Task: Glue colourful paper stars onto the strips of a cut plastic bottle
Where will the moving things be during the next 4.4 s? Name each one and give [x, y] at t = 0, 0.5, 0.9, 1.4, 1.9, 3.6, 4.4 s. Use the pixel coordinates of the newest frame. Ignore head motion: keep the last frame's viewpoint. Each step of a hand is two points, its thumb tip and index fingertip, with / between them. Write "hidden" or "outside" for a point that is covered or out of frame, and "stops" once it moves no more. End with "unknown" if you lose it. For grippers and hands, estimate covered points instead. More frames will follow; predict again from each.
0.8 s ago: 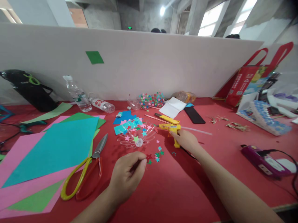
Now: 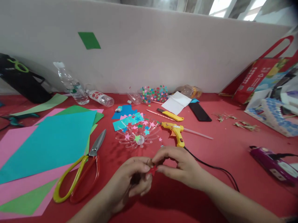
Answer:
red paper star: [153, 170] [154, 152] [147, 151] [146, 149] [144, 146] [141, 140] [141, 142]
left hand: [149, 168]/[148, 177] [140, 156]/[140, 160] [139, 153]/[142, 145] [137, 154]/[144, 145] [140, 155]/[143, 147] [140, 144]/[140, 144] [139, 148]/[140, 147]
right hand: [157, 168]/[154, 167] [157, 151]/[156, 155] [153, 151]/[152, 156] [151, 150]/[151, 155] [149, 147]/[146, 149] [150, 153]/[141, 144] [151, 154]/[141, 146]

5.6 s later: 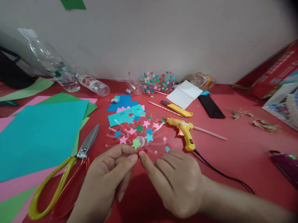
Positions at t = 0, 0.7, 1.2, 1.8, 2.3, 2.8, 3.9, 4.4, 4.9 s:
yellow hot glue gun: [183, 128] [183, 128] [183, 128] [183, 128] [183, 128] [183, 128] [185, 128] [192, 117] [195, 148]
green paper star: hidden hidden hidden hidden [169, 165] hidden [162, 168] [155, 183] [135, 164]
left hand: [137, 154]/[134, 159] [140, 152]/[136, 154] [140, 157]/[144, 153] [132, 154]/[134, 148] [130, 173]/[131, 185] [153, 168]/[153, 168] [155, 165]/[154, 175] [145, 175]/[147, 186] [129, 163]/[131, 173]
right hand: [155, 175]/[141, 156] [152, 161]/[145, 150] [152, 153]/[148, 153] [154, 150]/[149, 147] [179, 139]/[176, 143] [171, 158]/[169, 157] [185, 130]/[192, 137] [197, 118]/[190, 121] [201, 153]/[187, 150]

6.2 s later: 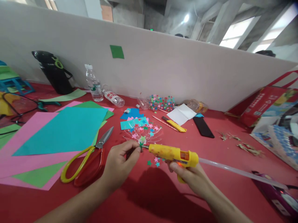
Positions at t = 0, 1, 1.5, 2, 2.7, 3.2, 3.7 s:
yellow hot glue gun: [176, 155] [176, 155] [177, 155] [182, 159] [179, 137] stops
green paper star: [141, 146] [141, 145] [141, 145] [146, 154] [158, 163] [159, 165] [168, 149]
left hand: [138, 147]/[139, 157] [138, 147]/[141, 155] [138, 147]/[140, 156] [141, 155]/[144, 159] [156, 163]/[153, 171] [155, 166]/[152, 172] [153, 157]/[153, 150]
right hand: [168, 163]/[159, 157] [167, 163]/[159, 158] [168, 163]/[159, 155] [175, 163]/[172, 157] [180, 138]/[183, 148] [160, 166]/[158, 165] [171, 152]/[171, 154]

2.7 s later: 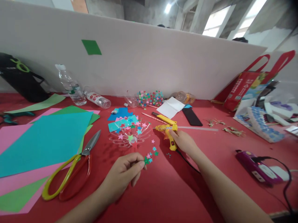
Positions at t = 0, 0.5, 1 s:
green paper star: [146, 161] [147, 164] [155, 148]
left hand: [145, 161]/[144, 170] [144, 164]/[141, 171] [141, 156]/[142, 148]
right hand: [170, 131]/[174, 141] [149, 163]/[148, 163] [159, 148]/[159, 149]

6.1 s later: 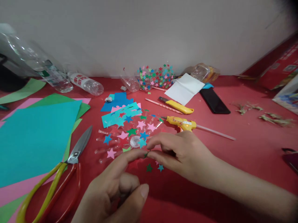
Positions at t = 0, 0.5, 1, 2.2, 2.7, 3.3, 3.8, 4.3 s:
cut plastic bottle top with stars on its strips: [135, 138] [135, 138] [135, 139] [134, 151] [137, 150] [133, 147] [131, 147] [131, 147]
right hand: [149, 153]/[147, 151] [148, 153]/[147, 151] [153, 157]/[150, 156] [152, 160]/[150, 158] [150, 161]/[148, 155] [146, 158]/[144, 149] [148, 154]/[143, 154] [146, 157]/[142, 155]

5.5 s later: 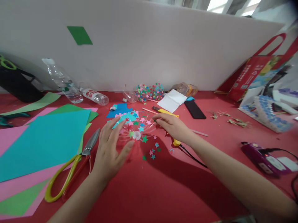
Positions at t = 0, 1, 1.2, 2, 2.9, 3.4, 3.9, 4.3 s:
yellow hot glue gun: [175, 136] [175, 136] [175, 136] [175, 136] [175, 118] [172, 127] [180, 136] [183, 128]
pink paper star: [155, 137] [155, 137] [154, 140] [149, 158] [124, 141] [124, 141] [125, 142] [147, 172]
left hand: [131, 140]/[127, 120] [110, 132]/[108, 126] [131, 154]/[131, 156] [151, 160]/[152, 165] [122, 145]/[125, 149] [122, 144]/[126, 151] [123, 146]/[128, 151] [143, 172]/[139, 181]
right hand: [158, 121]/[152, 121] [163, 134]/[162, 137] [155, 139]/[157, 140] [155, 165]/[149, 167] [178, 119]/[177, 125] [175, 140]/[171, 136] [172, 148]/[167, 149] [177, 135]/[172, 137]

